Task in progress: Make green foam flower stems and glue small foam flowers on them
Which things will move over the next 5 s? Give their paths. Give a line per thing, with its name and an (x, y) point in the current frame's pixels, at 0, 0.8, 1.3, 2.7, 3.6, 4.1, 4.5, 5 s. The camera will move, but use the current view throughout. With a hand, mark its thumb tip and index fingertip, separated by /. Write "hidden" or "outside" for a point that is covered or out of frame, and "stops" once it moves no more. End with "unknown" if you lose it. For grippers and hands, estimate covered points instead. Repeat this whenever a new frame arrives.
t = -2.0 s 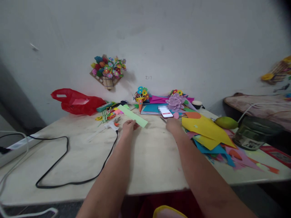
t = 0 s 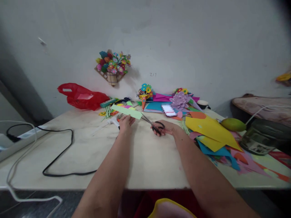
light green foam sheet: (127, 111) (131, 110) (132, 109) (131, 110) (133, 110) (133, 111) (134, 112) (136, 113)

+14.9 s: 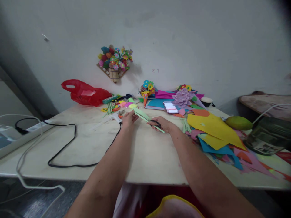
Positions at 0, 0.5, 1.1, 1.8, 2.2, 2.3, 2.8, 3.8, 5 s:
left hand: (134, 110)/(133, 113) (133, 110)/(133, 112) (134, 110)/(133, 113) (133, 110)/(133, 112) (135, 111)/(133, 113) (135, 111)/(133, 113) (133, 111)/(131, 112) (141, 113)/(140, 114) (142, 114)/(141, 115)

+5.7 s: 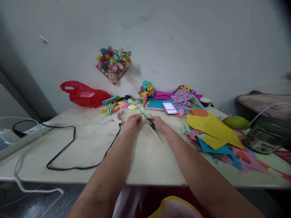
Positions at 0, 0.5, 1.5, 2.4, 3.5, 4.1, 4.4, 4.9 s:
light green foam sheet: (145, 113) (144, 114) (149, 123) stops
black-handled scissors: (150, 122) (149, 122) (152, 118) (152, 117) (157, 116) (159, 119) (160, 120) (160, 120)
thin green foam strip: hidden hidden (137, 123) (139, 127) (140, 123) (141, 122) (135, 116) (135, 111)
left hand: (141, 115)/(140, 115) (141, 116)/(140, 115) (131, 113)/(130, 113) (139, 117)/(139, 116) (133, 112)/(132, 113) (131, 111)/(131, 112) (128, 111)/(127, 112) (136, 109)/(136, 111)
right hand: (144, 120)/(146, 123) (142, 121)/(144, 123) (152, 112)/(148, 125) (151, 113)/(143, 119) (157, 121)/(158, 120) (147, 117)/(149, 122) (138, 125)/(142, 130) (142, 117)/(140, 124)

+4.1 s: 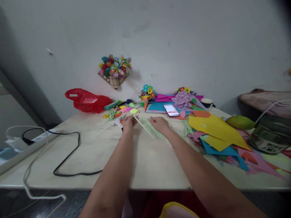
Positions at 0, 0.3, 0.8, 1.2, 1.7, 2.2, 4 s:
thin green foam strip: (143, 126) (137, 120) (137, 115) (135, 115) (140, 105) (138, 104) hidden
left hand: (133, 115)/(133, 116) (130, 115)/(129, 116) (138, 113)/(138, 115) (138, 113)/(139, 116) (146, 115)/(146, 119) (143, 114)/(143, 117) (141, 119)/(141, 119)
right hand: (149, 120)/(152, 125) (140, 129)/(144, 134) (144, 121)/(143, 127) (143, 122)/(144, 127) (144, 120)/(146, 125) (146, 119)/(146, 122) (151, 130)/(153, 128)

